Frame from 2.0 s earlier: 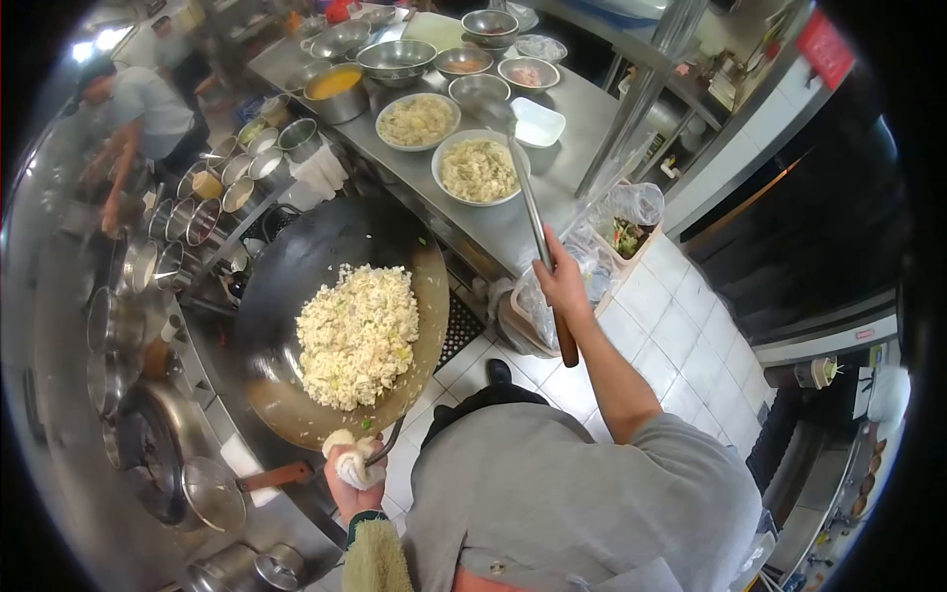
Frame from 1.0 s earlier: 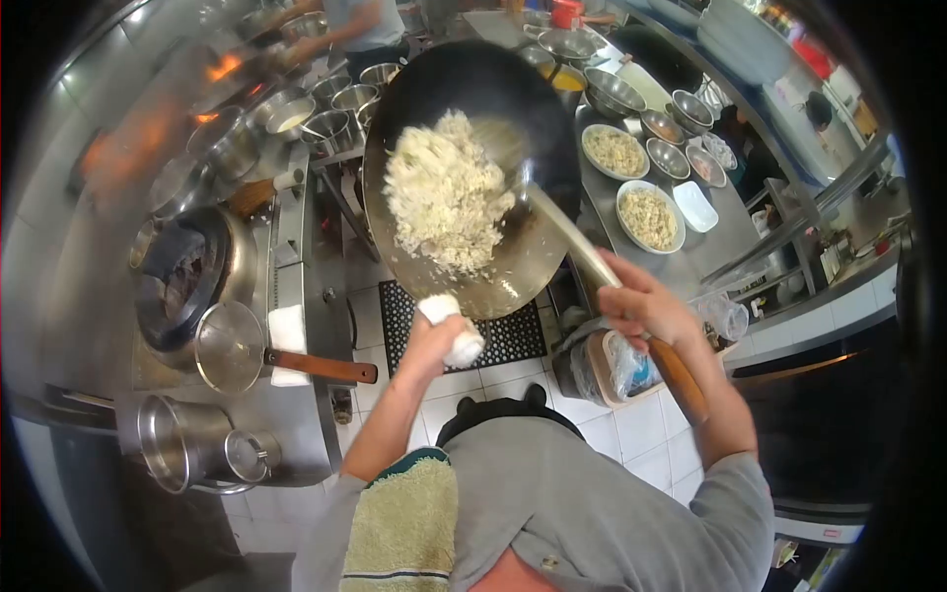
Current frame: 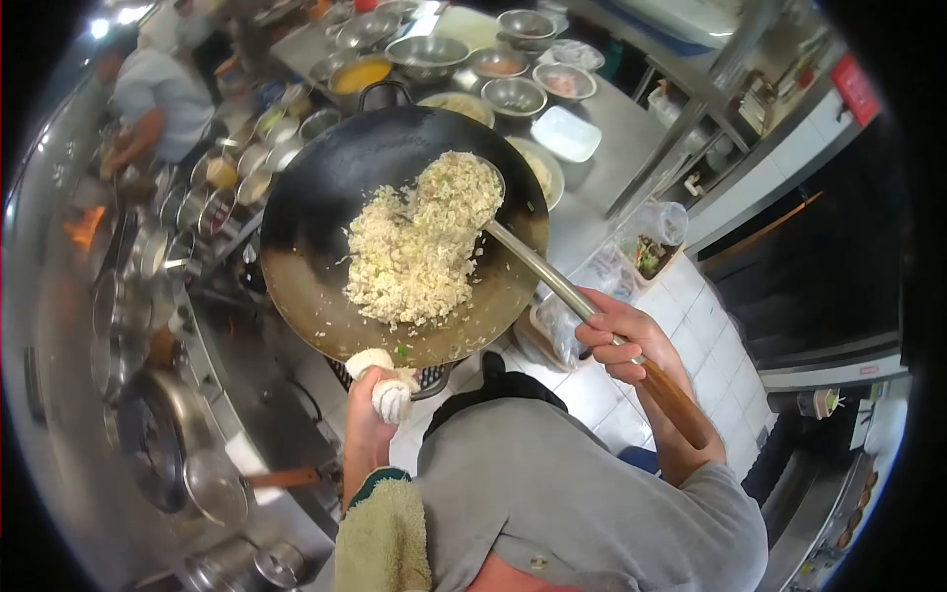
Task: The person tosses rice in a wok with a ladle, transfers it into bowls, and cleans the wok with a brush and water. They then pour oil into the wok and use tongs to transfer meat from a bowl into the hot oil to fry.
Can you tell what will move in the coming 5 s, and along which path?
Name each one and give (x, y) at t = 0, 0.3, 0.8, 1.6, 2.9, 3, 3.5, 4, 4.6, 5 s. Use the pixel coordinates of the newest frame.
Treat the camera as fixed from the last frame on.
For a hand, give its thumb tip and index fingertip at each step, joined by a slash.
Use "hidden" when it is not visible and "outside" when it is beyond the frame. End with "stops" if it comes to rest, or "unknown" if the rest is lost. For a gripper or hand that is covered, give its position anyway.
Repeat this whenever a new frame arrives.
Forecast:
large black wok: (404, 237) (402, 247) (399, 246) (332, 330) (361, 353) (361, 358) (362, 416) (334, 424) (390, 422) (389, 374)
steel ladle with wooden handle: (562, 286) (589, 304) (610, 243) (602, 240) (611, 248) (578, 295) (472, 450) (509, 483) (471, 478) (554, 421)
white cloth: (383, 386) (382, 389) (370, 390) (341, 456) (372, 476) (376, 477) (370, 509) (360, 517) (399, 497) (396, 487)
fried rice: (414, 252) (409, 269) (408, 261) (350, 342) (379, 363) (379, 368) (378, 420) (318, 435) (396, 432) (401, 391)
left hand: (398, 354)/(406, 349) (380, 367)/(384, 371) (366, 372)/(372, 372) (334, 423)/(345, 417) (364, 462)/(371, 454) (368, 466)/(376, 458) (361, 494)/(363, 485) (354, 508)/(367, 495) (386, 486)/(396, 482) (390, 476)/(399, 470)
right hand: (613, 297)/(584, 273) (620, 314)/(610, 307) (610, 267)/(612, 236) (601, 276)/(614, 241) (599, 293)/(611, 252) (581, 346)/(587, 294) (513, 501)/(504, 456) (525, 530)/(535, 482) (483, 488)/(468, 471) (582, 445)/(565, 416)

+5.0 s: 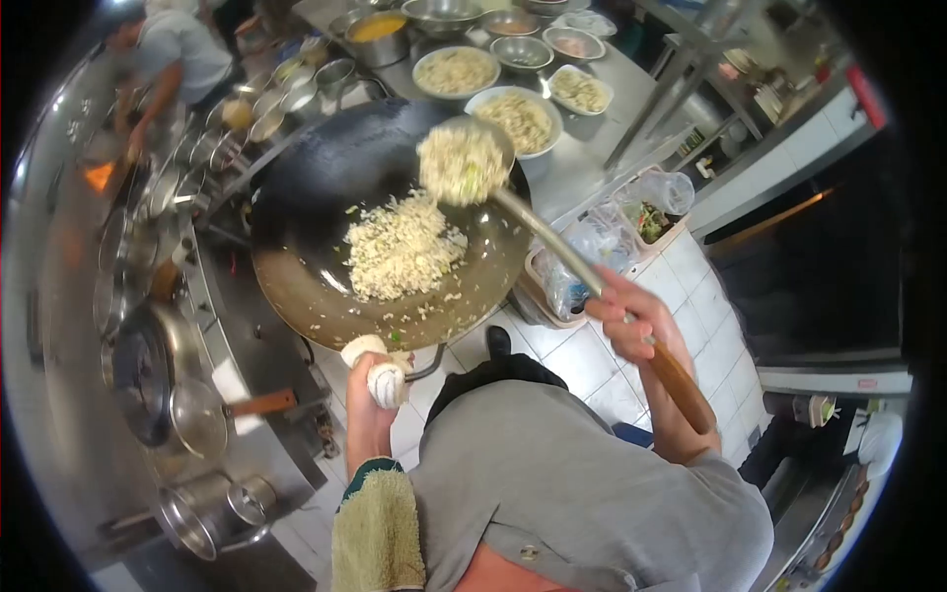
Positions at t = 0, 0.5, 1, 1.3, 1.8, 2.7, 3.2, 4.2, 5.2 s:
large black wok: (391, 225) (372, 249) (348, 298) (350, 301) (364, 275) (319, 238) (373, 283) (352, 224) (310, 118)
steel ladle with wooden handle: (574, 266) (574, 186) (565, 190) (562, 187) (459, 274) (459, 265) (442, 328) (508, 100) (517, 76)
white cloth: (379, 371) (360, 382) (351, 415) (354, 415) (371, 405) (351, 380) (372, 367) (357, 332) (303, 218)
fried rice: (401, 247) (380, 270) (363, 319) (368, 319) (387, 287) (312, 219) (371, 294) (461, 65) (525, 126)
left hand: (373, 355)/(385, 350) (353, 363)/(362, 358) (340, 397)/(350, 392) (342, 396)/(351, 391) (362, 391)/(373, 387) (342, 363)/(352, 357) (364, 348)/(371, 350) (348, 314)/(356, 311) (301, 206)/(309, 204)
right hand: (608, 293)/(585, 265) (571, 218)/(582, 185) (571, 230)/(579, 187) (565, 225)/(576, 184) (520, 320)/(487, 271) (482, 346)/(479, 275) (452, 327)/(441, 318) (513, 121)/(517, 92) (569, 103)/(535, 82)

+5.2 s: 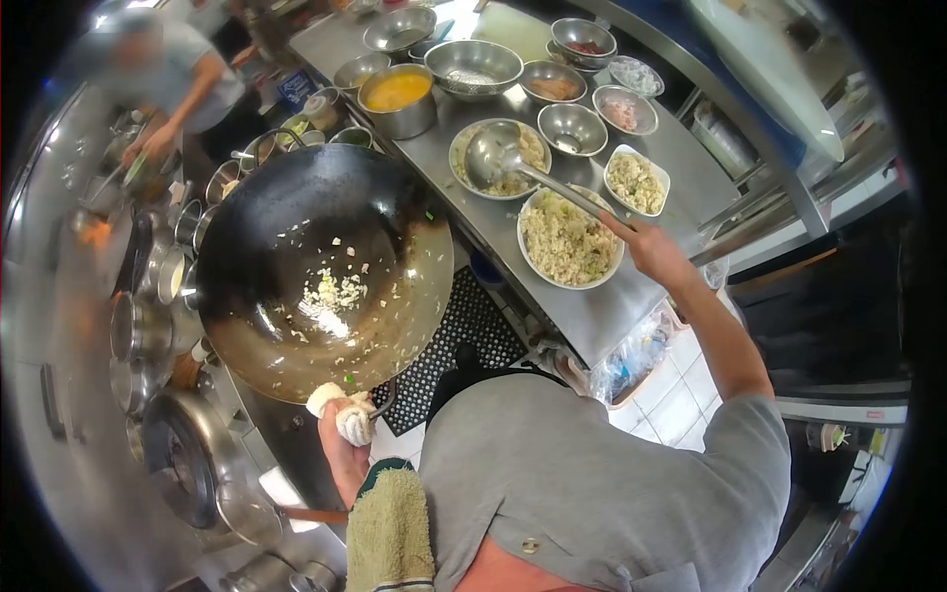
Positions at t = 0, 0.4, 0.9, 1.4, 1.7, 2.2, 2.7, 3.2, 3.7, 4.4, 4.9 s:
large black wok: (324, 274) (330, 201) (376, 127) (420, 155) (431, 182) (419, 170) (409, 156) (373, 118) (363, 106) (344, 157) (251, 350)
steel ladle with wooden handle: (577, 200) (481, 161) (424, 157) (516, 227) (626, 243) (679, 286) (516, 176) (478, 132) (513, 127) (492, 182) (366, 354)
white cloth: (346, 414) (337, 334) (365, 251) (436, 298) (468, 337) (471, 316) (447, 299) (400, 226) (385, 203) (355, 287) (331, 463)
left hand: (340, 401)/(347, 394) (334, 320)/(341, 321) (365, 237)/(370, 239) (433, 282)/(440, 284) (467, 322)/(471, 317) (465, 301)/(470, 296) (436, 281)/(449, 284) (395, 213)/(401, 212) (383, 190)/(386, 189) (337, 267)/(347, 255) (308, 453)/(310, 441)
right hand: (636, 242)/(601, 214) (524, 223)/(515, 176) (486, 225)/(475, 188) (587, 297)/(577, 261) (677, 303)/(667, 275) (715, 338)/(711, 313) (569, 230)/(560, 196) (532, 190)/(523, 158) (569, 188)/(554, 156) (520, 196)/(497, 195) (457, 224)/(453, 216)

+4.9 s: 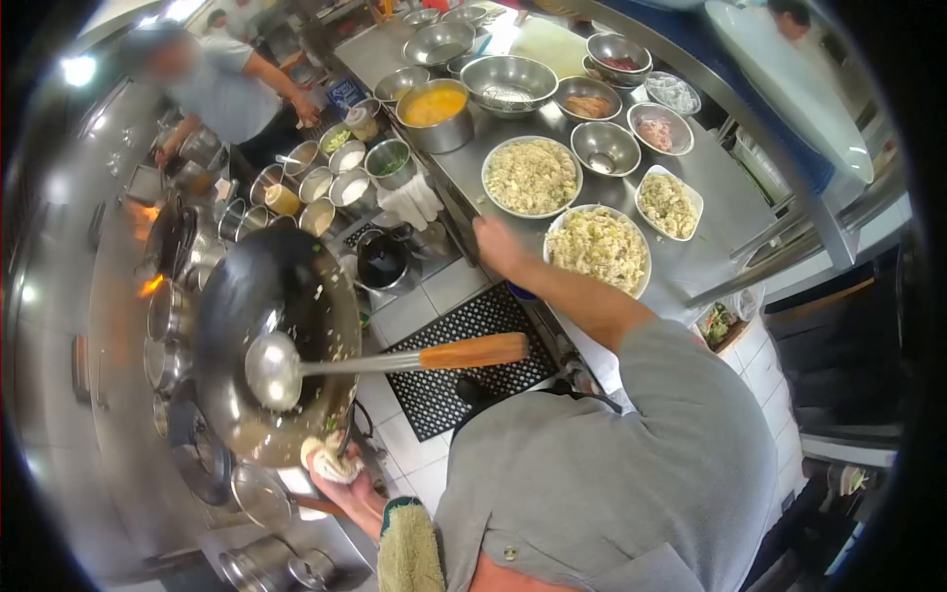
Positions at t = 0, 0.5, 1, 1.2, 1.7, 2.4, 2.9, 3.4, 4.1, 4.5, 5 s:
large black wok: (277, 346) (194, 384) (193, 416) (239, 419) (249, 424) (239, 431) stops
steel ladle with wooden handle: (377, 363) (235, 377) (220, 395) (261, 377) (198, 367) (181, 368) (182, 330) (168, 334) (180, 331) (177, 321) (176, 321)
white cloth: (331, 459) (244, 465) (230, 473) (272, 461) (274, 439) (293, 431) (316, 466) (245, 413) (372, 510) (350, 469) (373, 463)
mesh strainer with wooden handle: (274, 500) (274, 500) (274, 500) (274, 500) (274, 500) (274, 500) (274, 500) (274, 500) (274, 500) (280, 475) (307, 509)
left hand: (312, 447)/(316, 437) (229, 462)/(238, 443) (222, 461)/(225, 453) (256, 463)/(256, 459) (263, 445)/(262, 435) (278, 439)/(286, 430) (306, 471)/(312, 467) (252, 405)/(240, 409) (362, 499)/(368, 500) (340, 469)/(346, 464) (370, 454)/(372, 466)
right hand: (480, 242)/(477, 233) (471, 219)/(471, 213) (540, 162)/(546, 164) (395, 192)/(403, 210) (219, 343)/(220, 350) (187, 370)/(190, 371) (196, 337)/(193, 331) (163, 320)/(167, 319) (197, 333)/(194, 331) (169, 318)/(172, 314) (177, 295)/(177, 310)

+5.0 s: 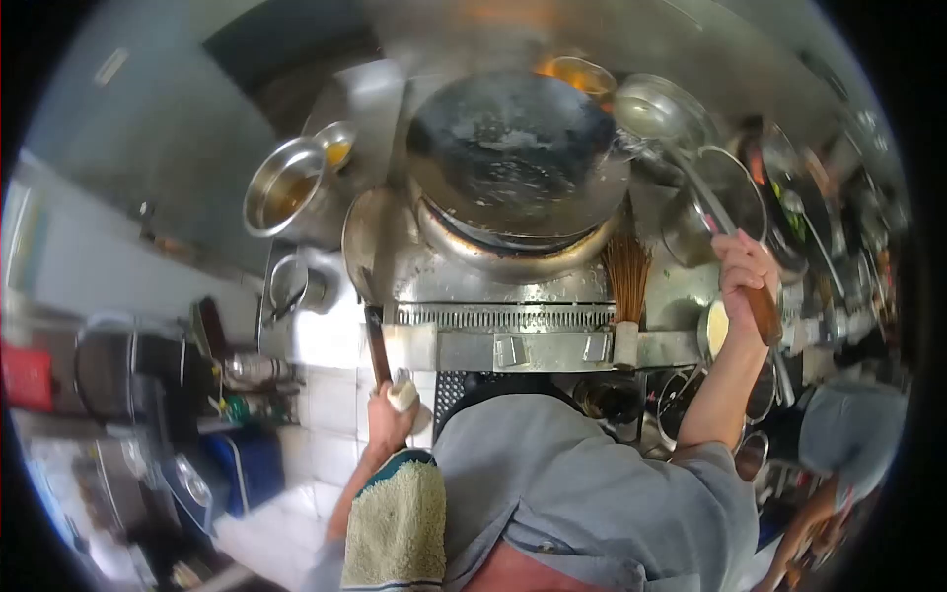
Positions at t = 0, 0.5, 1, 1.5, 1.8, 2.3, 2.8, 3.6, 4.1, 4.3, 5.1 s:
steel ladle with wooden handle: (706, 200) (600, 262) (528, 251) (466, 244) (475, 244) (460, 230) (468, 227) (434, 210) (423, 197) stops
white cloth: (400, 397) (389, 320) (401, 289) (417, 246) (419, 259) (423, 254) (427, 235) (401, 293) (399, 296) (405, 295) (410, 280)
bamboo wok brush: (627, 293) (627, 293) (625, 292) (659, 165) (534, 173) (548, 172) (543, 179) (571, 147) (607, 185) (633, 61) (601, 177)
mesh strainer with wooden handle: (368, 269) (409, 275) stops
left hand: (411, 398)/(399, 390) (448, 306)/(450, 292) (563, 259)/(569, 259) (437, 239)/(460, 238) (405, 249)/(436, 247) (412, 243)/(445, 239) (413, 222)/(450, 222) (381, 297)/(393, 275) (402, 306)/(393, 280) (399, 300)/(396, 277) (419, 292)/(408, 272)
right hand: (744, 230)/(722, 221) (610, 289)/(592, 295) (610, 350)/(625, 341) (690, 247)/(699, 208) (581, 183)/(566, 152) (583, 190)/(571, 172) (595, 197)/(580, 174) (650, 195)/(651, 147) (649, 220)/(651, 176) (684, 151)/(677, 115) (662, 209)/(660, 167)

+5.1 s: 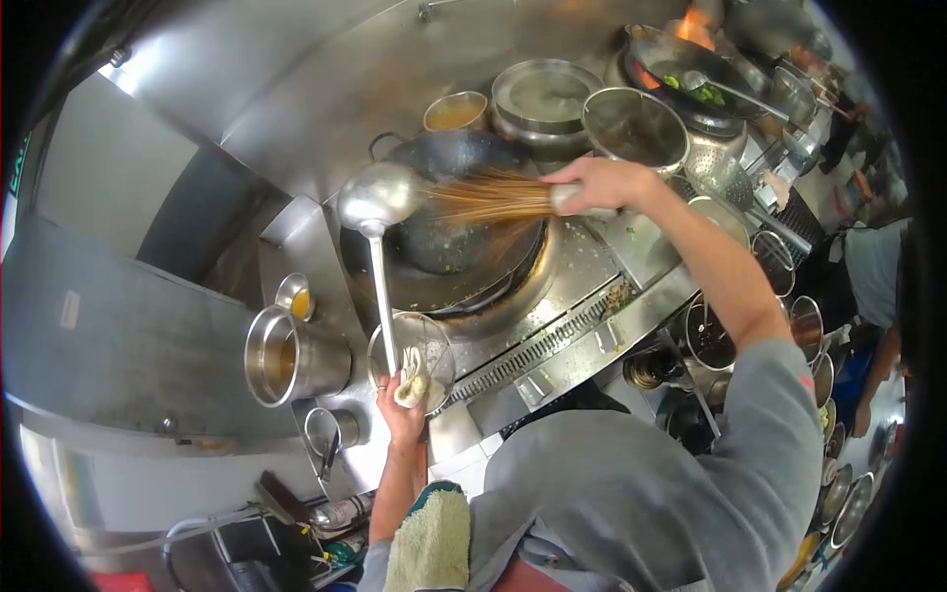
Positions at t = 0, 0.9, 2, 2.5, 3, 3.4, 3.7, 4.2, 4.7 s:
steel ladle with wooden handle: (383, 303) (267, 384) stops
white cloth: (411, 382) (295, 429) (406, 453) (441, 433) (442, 435) (447, 434) (453, 411) (475, 316) (470, 309)
bamboo wok brush: (511, 198) (407, 250) (489, 167) (405, 216) (466, 224) (474, 273) (479, 273) (520, 246) (585, 229)
left hand: (424, 387)/(406, 377) (297, 422)/(293, 422) (378, 456)/(396, 425) (419, 436)/(440, 407) (424, 434)/(450, 407) (428, 430)/(448, 395) (432, 396)/(458, 373) (449, 306)/(474, 296) (461, 293)/(464, 290)
right hand: (567, 197)/(543, 160) (437, 258)/(430, 236) (516, 163)/(503, 142) (430, 218)/(421, 195) (538, 215)/(506, 196) (519, 251)/(495, 229) (526, 254)/(503, 227) (567, 239)/(546, 211) (613, 294)/(612, 242)

